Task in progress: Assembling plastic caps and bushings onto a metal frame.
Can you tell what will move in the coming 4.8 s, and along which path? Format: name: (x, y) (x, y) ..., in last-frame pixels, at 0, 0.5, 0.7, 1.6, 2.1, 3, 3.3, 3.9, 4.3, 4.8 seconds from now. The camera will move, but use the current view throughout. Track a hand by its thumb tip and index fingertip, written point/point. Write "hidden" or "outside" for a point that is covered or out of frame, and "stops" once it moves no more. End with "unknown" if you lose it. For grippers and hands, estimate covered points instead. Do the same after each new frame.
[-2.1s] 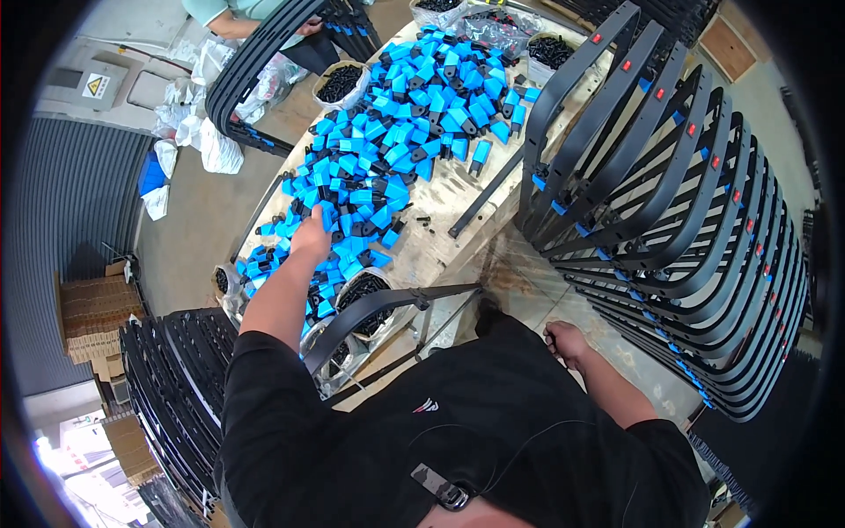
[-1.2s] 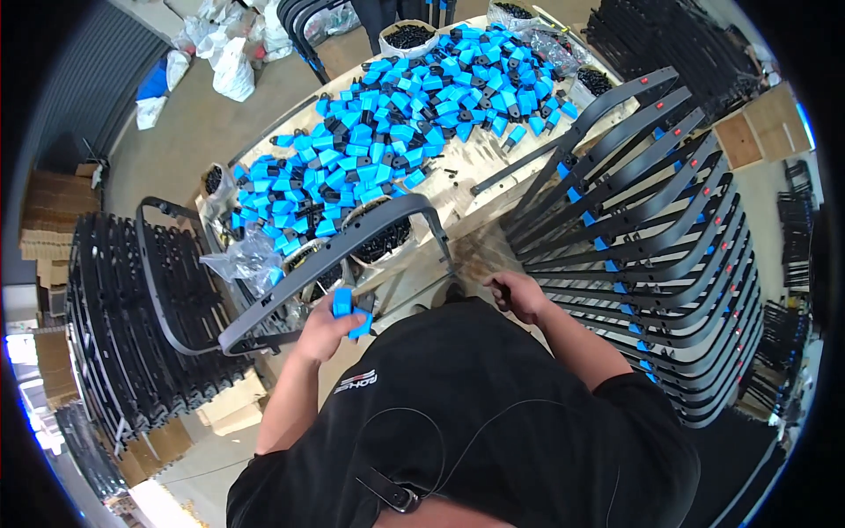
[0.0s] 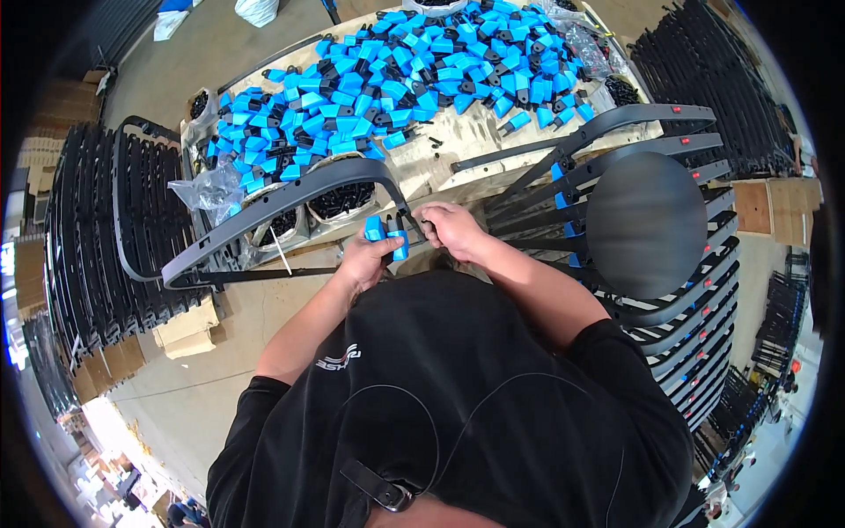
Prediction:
blue and black plastic cap: (397, 242) (402, 247) (401, 247) (408, 227) (410, 229) (405, 218) stops
blue and black plastic cap: (374, 230) (378, 237) (377, 236) (383, 223) (382, 225) (360, 225) (373, 234) (375, 278) (378, 266) (381, 252)
handful of small black bushings and bolts: (429, 230) (433, 222) (431, 226) (425, 217) (426, 224) (428, 238) (420, 242) (410, 241) (411, 245) hidden
left hand: (401, 239)/(389, 228) (405, 249)/(390, 236) (404, 248)/(389, 236) (409, 234)/(400, 220) (407, 236)/(401, 224) (376, 224)/(369, 235) (374, 242)/(372, 230) (386, 242)/(385, 237) (410, 258)/(413, 246) (382, 213)/(388, 215)
right hand: (424, 212)/(415, 217) (426, 209)/(418, 213) (423, 210)/(415, 214) (411, 198)/(413, 204) (411, 198)/(412, 215) (413, 218)/(415, 236) (407, 219)/(405, 239) (408, 204)/(391, 233) (404, 204)/(385, 234) (407, 210)/(414, 210)

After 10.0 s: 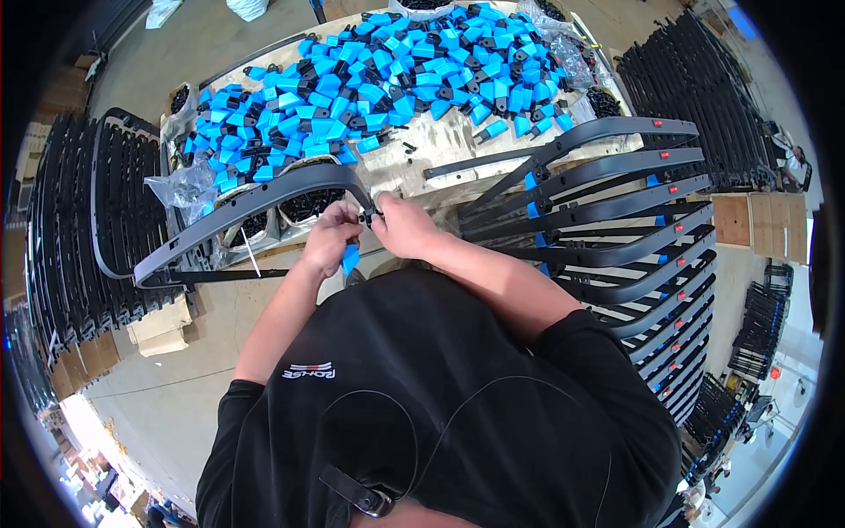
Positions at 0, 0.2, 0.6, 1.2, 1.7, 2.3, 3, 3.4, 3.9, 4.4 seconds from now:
blue and black plastic cap: (350, 257) (354, 262) (345, 264) hidden hidden (218, 314) (225, 300) (221, 294) stops
left hand: (357, 214)/(359, 220) (362, 212)/(365, 224) (361, 213)/(364, 228) (358, 225)/(351, 229) (338, 269)/(332, 254) (196, 295)/(200, 294) (195, 288)/(201, 289) (188, 289)/(192, 290) (193, 288)/(195, 289) (194, 281)/(198, 285)
right hand: (375, 220)/(386, 212) (377, 220)/(387, 212) (375, 219)/(385, 211) (379, 214)/(386, 224) (340, 222)/(321, 257) (223, 327)/(230, 317) (221, 310)/(220, 293) (218, 305)/(221, 286) (217, 303)/(219, 284) (213, 298)/(215, 289)

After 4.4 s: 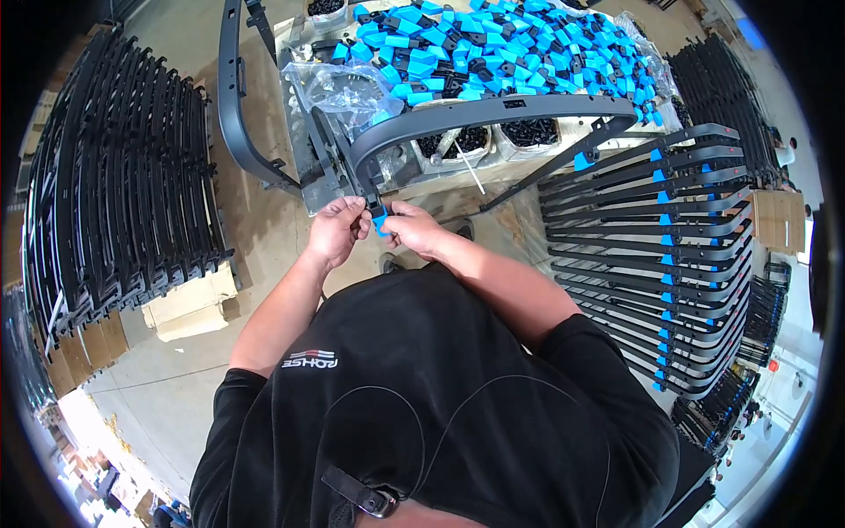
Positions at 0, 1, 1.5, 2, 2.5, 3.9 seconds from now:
blue and black plastic cap: (380, 222) (379, 210) stops
left hand: (360, 200)/(364, 207) (394, 236)/(394, 221) (391, 231)/(386, 222) (368, 207)/(359, 212) stops
right hand: (382, 226)/(376, 218) (405, 195)/(383, 214) (398, 219)/(390, 222) (383, 202)/(382, 196) (382, 202)/(382, 198) (383, 186)/(382, 197)

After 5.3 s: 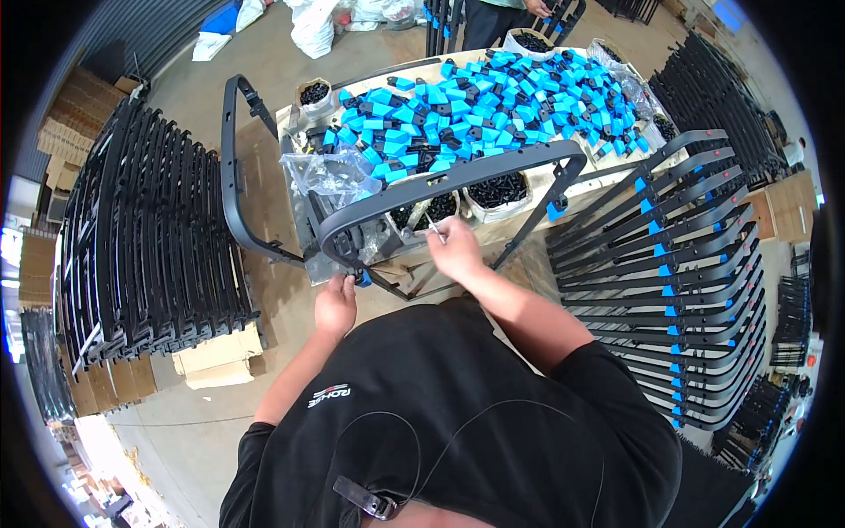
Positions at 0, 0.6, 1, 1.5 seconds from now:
metal ratchet wrench: (429, 222) (434, 231) (438, 246) (410, 296)
left hand: (351, 279)/(347, 283) (346, 287)/(347, 291) (388, 302)/(386, 300) (418, 288)/(410, 264)
right hand: (423, 235)/(438, 236) (428, 235)/(433, 255) (456, 264)/(461, 274) (423, 318)/(424, 306)

